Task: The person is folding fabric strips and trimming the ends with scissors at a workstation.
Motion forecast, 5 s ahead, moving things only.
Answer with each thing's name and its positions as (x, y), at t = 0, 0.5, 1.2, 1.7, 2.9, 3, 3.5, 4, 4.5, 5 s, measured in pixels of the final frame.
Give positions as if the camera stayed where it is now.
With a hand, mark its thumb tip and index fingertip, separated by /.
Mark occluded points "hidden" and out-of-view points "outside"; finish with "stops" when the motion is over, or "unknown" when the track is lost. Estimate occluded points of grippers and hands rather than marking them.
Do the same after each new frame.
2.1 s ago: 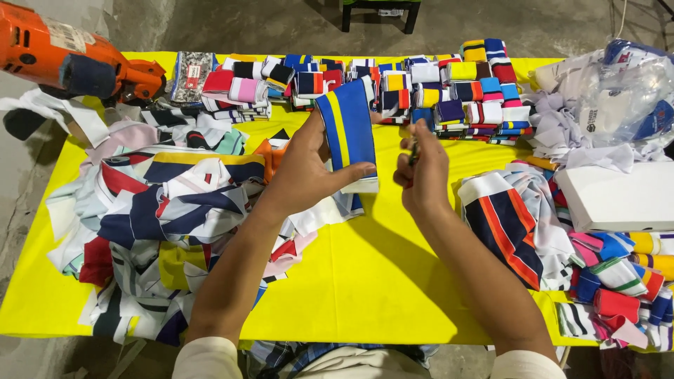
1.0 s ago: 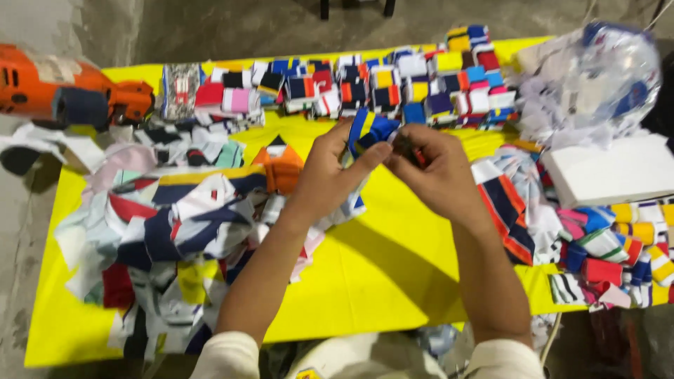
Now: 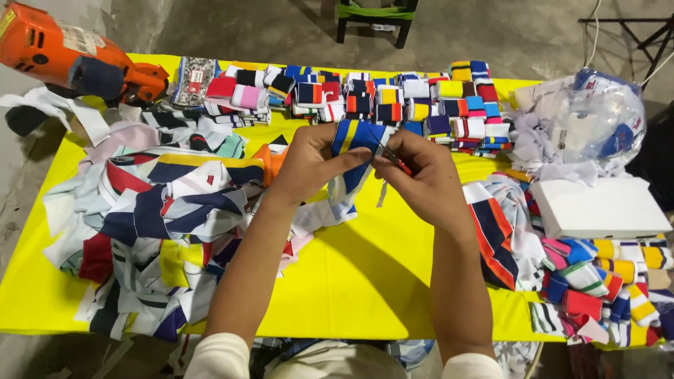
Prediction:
blue fabric strip with yellow stripe: (356, 149) (357, 146) (383, 116) (388, 167) (356, 144) (358, 134) (352, 145) (368, 153) (372, 165) (347, 137)
red and black thread snips: (394, 158) (399, 161) (423, 142) (432, 142) (411, 148) (410, 146) (402, 145) (434, 126) (420, 125) (397, 127)
thin white fabric offcut: (382, 194) (386, 191) (403, 187) (415, 184) (394, 184) (399, 186) (394, 180) hidden hidden hidden
left hand: (369, 155)/(372, 136) (359, 140)/(364, 128) (379, 145)/(377, 95) (378, 148)/(349, 189) (365, 137)/(367, 129) (367, 131)/(370, 116) (357, 120)/(352, 124) (385, 159)/(371, 153) (371, 158)/(373, 165) (349, 135)/(350, 125)
right hand: (376, 166)/(374, 159) (383, 168)/(379, 160) (400, 145)/(397, 138) (408, 150)/(404, 141) (394, 157)/(387, 146) (394, 156)/(386, 145) (390, 153)/(384, 145) (389, 138)/(392, 130) (392, 132)/(394, 119) (398, 131)/(373, 146)

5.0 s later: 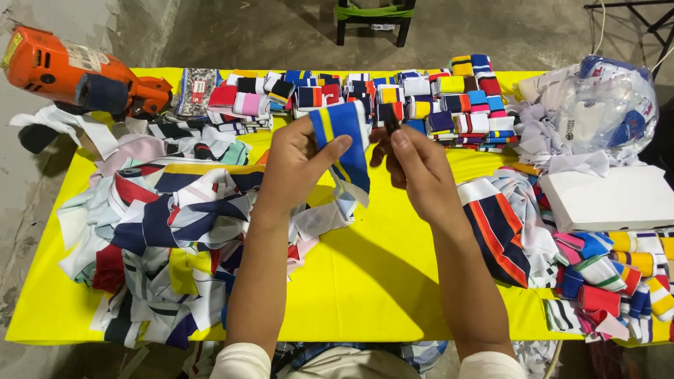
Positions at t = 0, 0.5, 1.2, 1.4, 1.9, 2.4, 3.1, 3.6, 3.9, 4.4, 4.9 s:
blue fabric strip with yellow stripe: (342, 140) (311, 127) (331, 130) (337, 132) (342, 135) (341, 134) (325, 126) (342, 137) (348, 138) (350, 139) (354, 142)
red and black thread snips: (393, 126) (361, 162) (365, 161) (369, 158) (372, 157) (371, 158) (357, 174) (371, 162) (375, 160) stops
left hand: (344, 138)/(346, 127) (324, 135)/(310, 102) (350, 149)/(330, 105) (355, 152)/(333, 108) (360, 155)/(341, 112) (357, 154)/(337, 113) (346, 141)/(325, 105) (359, 158)/(339, 115) (365, 162)/(345, 118) (370, 161)/(349, 120) (374, 164)/(353, 121)
right hand: (394, 131)/(370, 147) (373, 156)/(342, 166) (373, 154)/(349, 170) (379, 153)/(353, 167) (381, 153)/(355, 165) (378, 153)/(357, 167) (361, 159)/(344, 177) (378, 149)/(357, 170) (383, 149)/(362, 169) stops

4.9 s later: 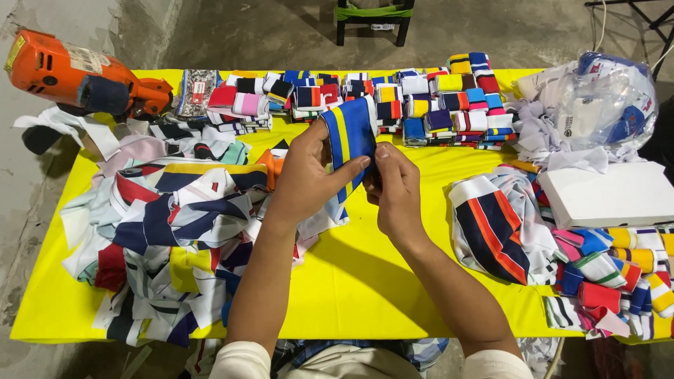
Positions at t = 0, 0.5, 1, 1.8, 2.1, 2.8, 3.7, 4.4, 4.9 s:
blue fabric strip with yellow stripe: (351, 140) (353, 140) (356, 144) (358, 147) (356, 147) (356, 148) (360, 153) (362, 155) (365, 156)
left hand: (371, 162)/(350, 119) (371, 163)/(350, 120) (374, 166)/(355, 126) (374, 171)/(358, 128) (374, 168)/(356, 127) (368, 175)/(358, 132) (371, 182)/(362, 141) (373, 183)/(362, 146) (372, 186)/(363, 150)
right hand: (382, 145)/(364, 166) (385, 146)/(365, 163) (387, 142)/(368, 161) (387, 143)/(370, 163) (391, 141)/(372, 161) (390, 146)/(369, 161) (395, 136)/(369, 155) (395, 142)/(368, 147) (404, 144)/(377, 142)

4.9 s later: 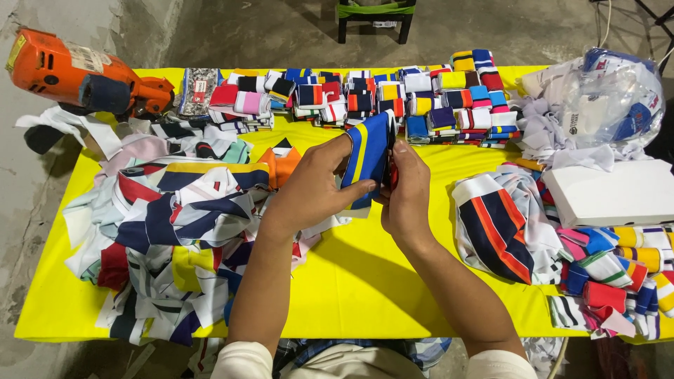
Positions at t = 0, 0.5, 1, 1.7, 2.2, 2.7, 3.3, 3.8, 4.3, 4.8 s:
blue fabric strip with yellow stripe: (368, 155) (371, 157) (333, 145) (327, 166) (270, 130) (276, 135) (292, 172) (306, 177) (345, 184) (338, 186)
red and black thread snips: (392, 157) (393, 158) (402, 166) (396, 161) (357, 184) (357, 181) (356, 176) (436, 166) (377, 170) (377, 179)
left hand: (375, 185)/(366, 149) (378, 189)/(371, 150) (350, 173)/(335, 121) (339, 140)/(340, 156) (257, 111)/(267, 102) (272, 111)/(276, 103) (280, 143)/(286, 142) (302, 145)/(310, 165) (348, 173)/(359, 178) (330, 170)/(336, 171)
right hand: (407, 142)/(379, 140) (403, 140)/(377, 137) (393, 149)/(386, 172) (359, 165)/(359, 159) (367, 195)/(364, 184) (550, 131)/(542, 133) (343, 167)/(329, 160) (424, 160)/(415, 152) (355, 179)/(359, 179) (354, 195)/(354, 186)

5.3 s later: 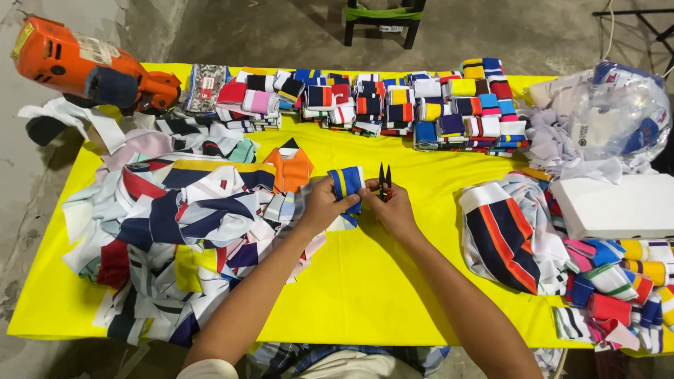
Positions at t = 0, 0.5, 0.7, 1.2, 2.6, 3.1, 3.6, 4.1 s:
blue fabric strip with yellow stripe: (347, 191) (346, 199) (346, 197) (344, 199) (333, 151) (336, 156) (334, 149) (337, 150)
red and black thread snips: (385, 184) (383, 188) (379, 188) (383, 177) (377, 170) (378, 180) stops
left hand: (352, 197)/(347, 183) (354, 194)/(355, 185) (353, 193)/(355, 184) (349, 188)/(350, 181) (341, 139)/(340, 115) (350, 153)/(343, 123) (348, 153)/(338, 122) (351, 147)/(344, 118)
right hand: (361, 193)/(362, 188) (360, 197)/(361, 193) (360, 198)/(360, 194) (377, 190)/(375, 182) (394, 170)/(360, 177) (392, 179)/(360, 194) (388, 177)/(369, 204) (396, 176)/(371, 178)

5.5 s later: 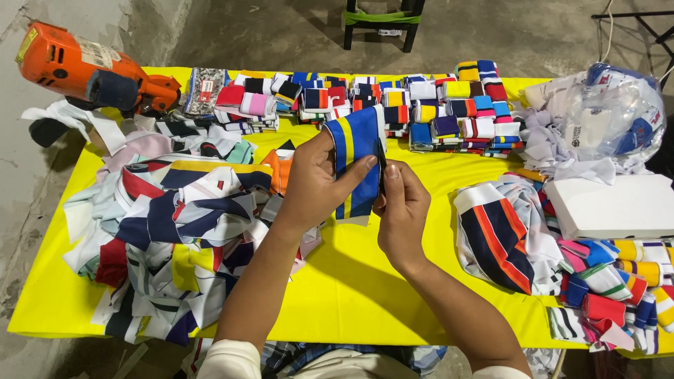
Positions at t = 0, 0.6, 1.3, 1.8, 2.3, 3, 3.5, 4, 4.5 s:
blue fabric strip with yellow stripe: (357, 158) (360, 161) (361, 161) (357, 160) (358, 175) (364, 173) (367, 177) (369, 175) (359, 165)
red and black thread snips: (382, 172) (384, 170) (385, 171) (414, 155) (408, 171) (409, 163) (408, 164) (407, 167) (401, 170)
left hand: (373, 160)/(365, 132) (378, 164)/(371, 135) (376, 164)/(368, 134) (364, 180)/(362, 144) (374, 182)/(376, 148) (382, 175)/(382, 156) (377, 161)/(382, 165) (364, 157)/(375, 179) (369, 159)/(376, 145)
right hand: (395, 169)/(367, 167) (399, 165)/(372, 166) (398, 163)/(370, 169) (399, 153)/(385, 152) (386, 172)/(380, 175) (385, 165)/(383, 169) (389, 171)/(385, 169) (390, 178)/(385, 178) (378, 181)/(376, 173)

